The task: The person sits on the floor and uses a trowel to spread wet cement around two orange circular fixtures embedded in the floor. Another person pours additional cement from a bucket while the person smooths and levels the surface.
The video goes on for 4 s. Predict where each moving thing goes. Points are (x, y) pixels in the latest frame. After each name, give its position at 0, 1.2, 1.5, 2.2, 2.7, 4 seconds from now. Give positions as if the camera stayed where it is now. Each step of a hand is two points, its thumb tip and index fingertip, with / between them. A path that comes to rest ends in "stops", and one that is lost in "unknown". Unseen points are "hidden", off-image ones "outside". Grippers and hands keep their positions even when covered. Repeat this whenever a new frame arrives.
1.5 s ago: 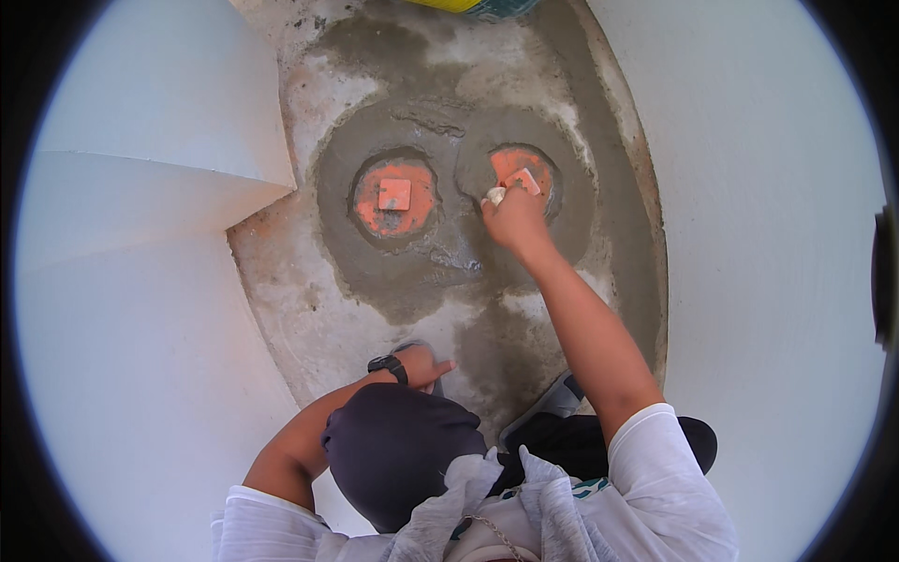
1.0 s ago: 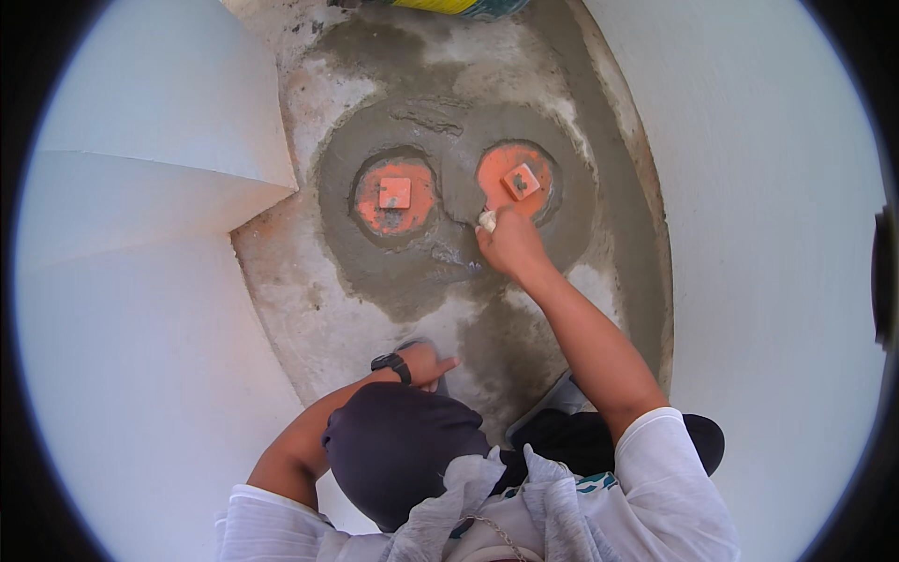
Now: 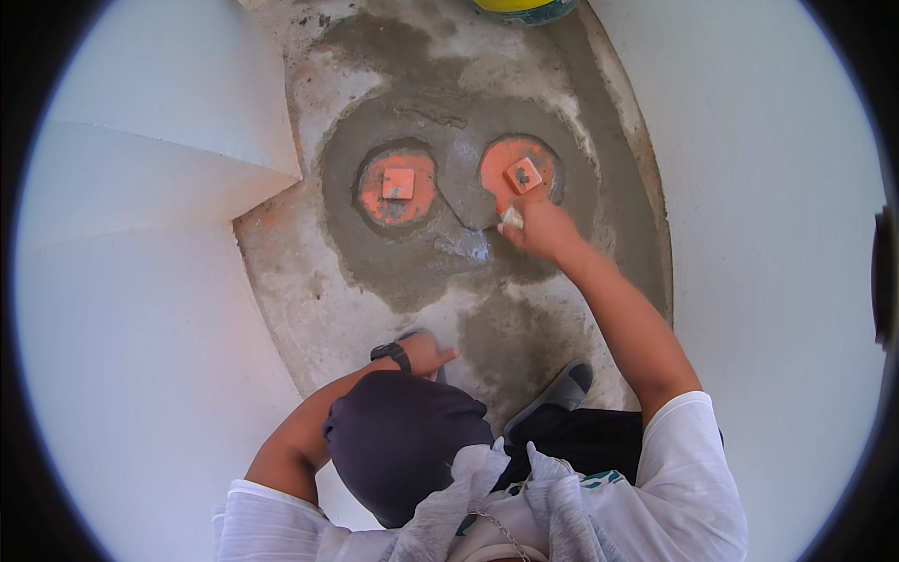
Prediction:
pointed trowel with pale handle: (475, 211) (486, 287) (466, 267) (517, 106) (489, 118) (509, 220)
right hand: (506, 228)/(520, 218) (519, 312)/(536, 301) (488, 298)/(507, 285) (527, 124)/(549, 130) (502, 135)/(524, 146) (542, 237)/(558, 250)

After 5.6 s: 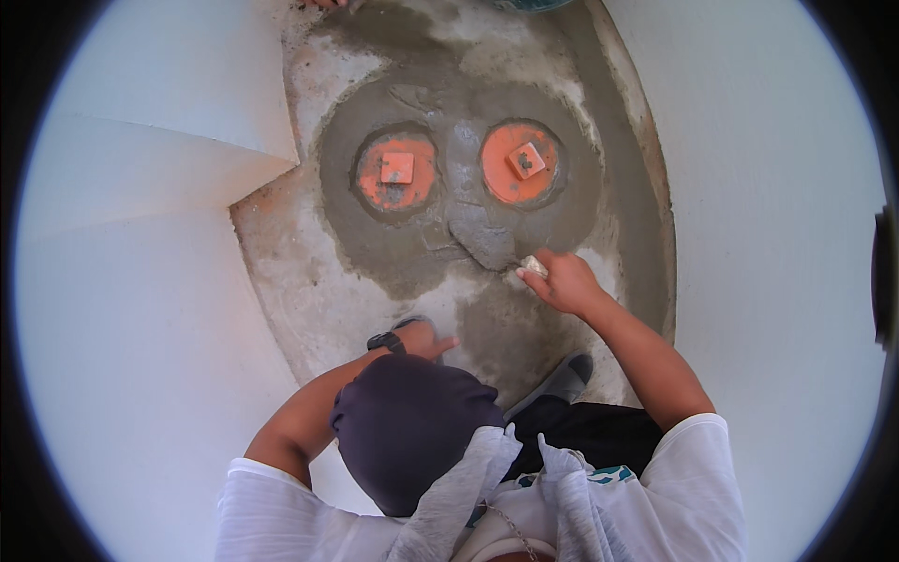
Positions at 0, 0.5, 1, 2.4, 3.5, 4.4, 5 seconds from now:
pointed trowel with pale handle: (492, 247) (471, 263) (467, 256) (482, 244) (485, 254) (467, 238) (479, 223)
right hand: (520, 277)/(540, 274) (499, 285)/(517, 274) (491, 287)/(512, 278) (481, 280)/(498, 280) (501, 292)/(516, 290) (473, 270)/(488, 275) (488, 246)/(498, 261)

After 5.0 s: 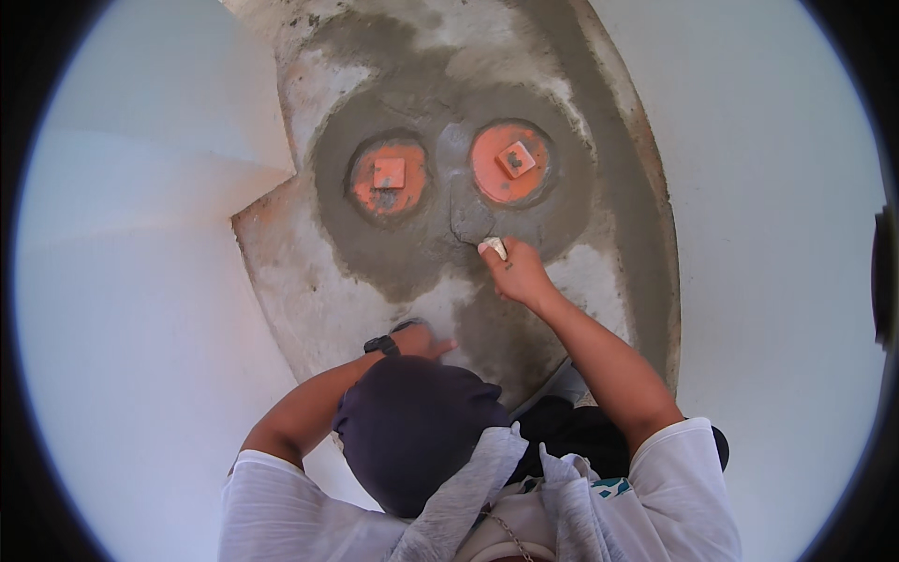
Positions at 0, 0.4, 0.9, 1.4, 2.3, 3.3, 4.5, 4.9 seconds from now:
pointed trowel with pale handle: (472, 223) (443, 252) (476, 249) (529, 253) (462, 291) (536, 268) (588, 173) (596, 172)
right hand: (482, 246)/(494, 261) (456, 288)/(476, 286) (484, 278)/(500, 280) (548, 280)/(563, 285) (488, 314)/(503, 307) (569, 280)/(579, 296) (607, 188)/(603, 206) (617, 194)/(630, 198)

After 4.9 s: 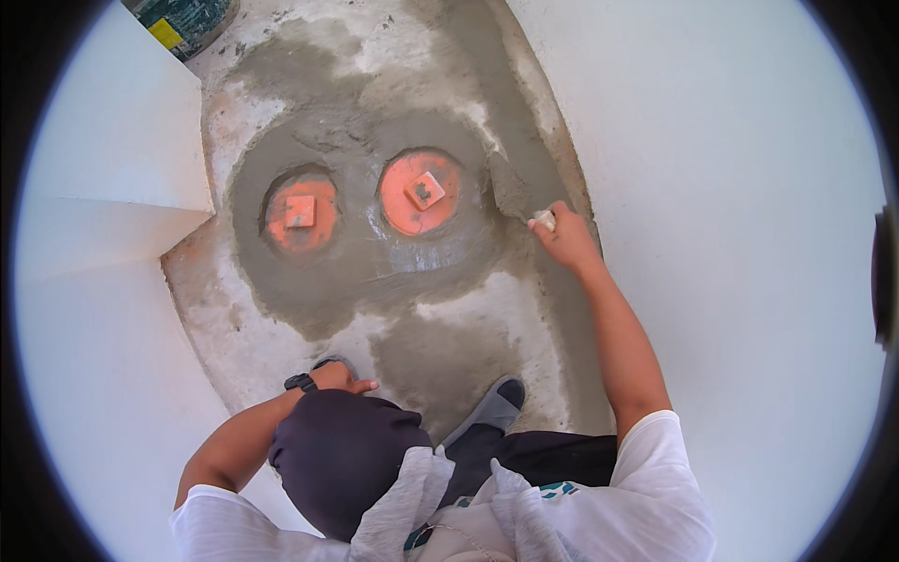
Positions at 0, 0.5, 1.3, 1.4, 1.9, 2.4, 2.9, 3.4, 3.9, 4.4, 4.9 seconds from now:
pointed trowel with pale handle: (513, 197) (501, 206) (495, 276) (496, 292) (484, 303) (407, 223) (364, 177) (335, 182) (347, 194) (329, 143) (297, 153)
left hand: (375, 385)/(341, 395) (374, 386)/(341, 397) (374, 386)/(342, 396) (374, 386)/(343, 397) (379, 382)/(347, 393) (387, 378)/(352, 393) (390, 380)/(362, 397) (390, 379)/(362, 400) stops
right hand: (534, 218)/(550, 220) (513, 232)/(529, 235) (508, 306)/(525, 309) (507, 325)/(523, 326) (498, 337)/(516, 334) (433, 250)/(461, 250) (398, 186)/(397, 168) (360, 169)/(368, 166) (379, 190)/(385, 181) (365, 127)/(364, 125) (321, 114)/(316, 125)

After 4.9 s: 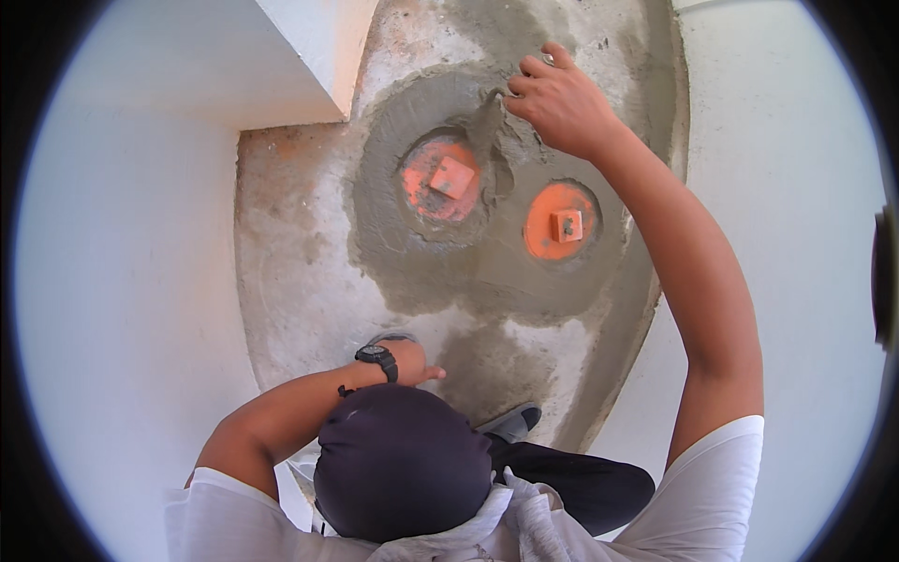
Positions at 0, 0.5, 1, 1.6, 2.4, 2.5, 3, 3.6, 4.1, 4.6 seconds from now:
pointed trowel with pale handle: (489, 122) (484, 141) (495, 168) (484, 191) (554, 261) (579, 260) (691, 163) (676, 182) (572, 170) (523, 148)
right hand: (541, 106)/(526, 110) (530, 119)/(523, 126) (543, 153)/(539, 155) (540, 174)/(528, 170) (602, 278)/(599, 260) (622, 283)/(617, 268) (676, 190)/(686, 189) (683, 201)/(689, 201) (607, 215)/(616, 201) (556, 198)/(559, 192)

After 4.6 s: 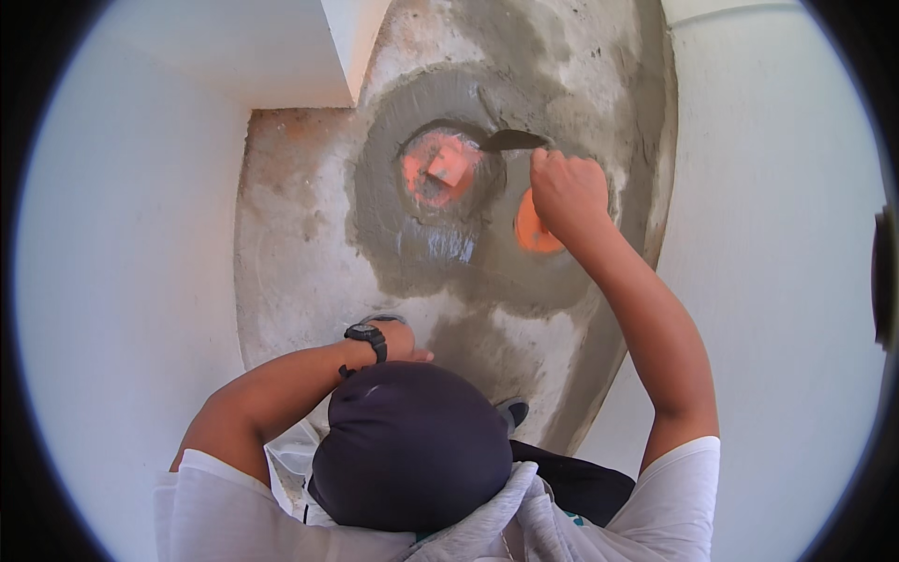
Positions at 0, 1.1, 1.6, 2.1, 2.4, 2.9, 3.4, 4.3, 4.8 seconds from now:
pointed trowel with pale handle: (517, 140) (519, 176) (511, 203) (508, 223) (509, 222) (525, 170) (518, 172) (500, 238) (516, 181)
right hand: (547, 188)/(550, 182) (554, 220)/(553, 209) (550, 246)/(547, 227) (541, 280)/(538, 257) (541, 277)/(537, 257) (557, 226)/(558, 207) (552, 223)/(548, 208) (529, 295)/(530, 275) (548, 240)/(550, 213)

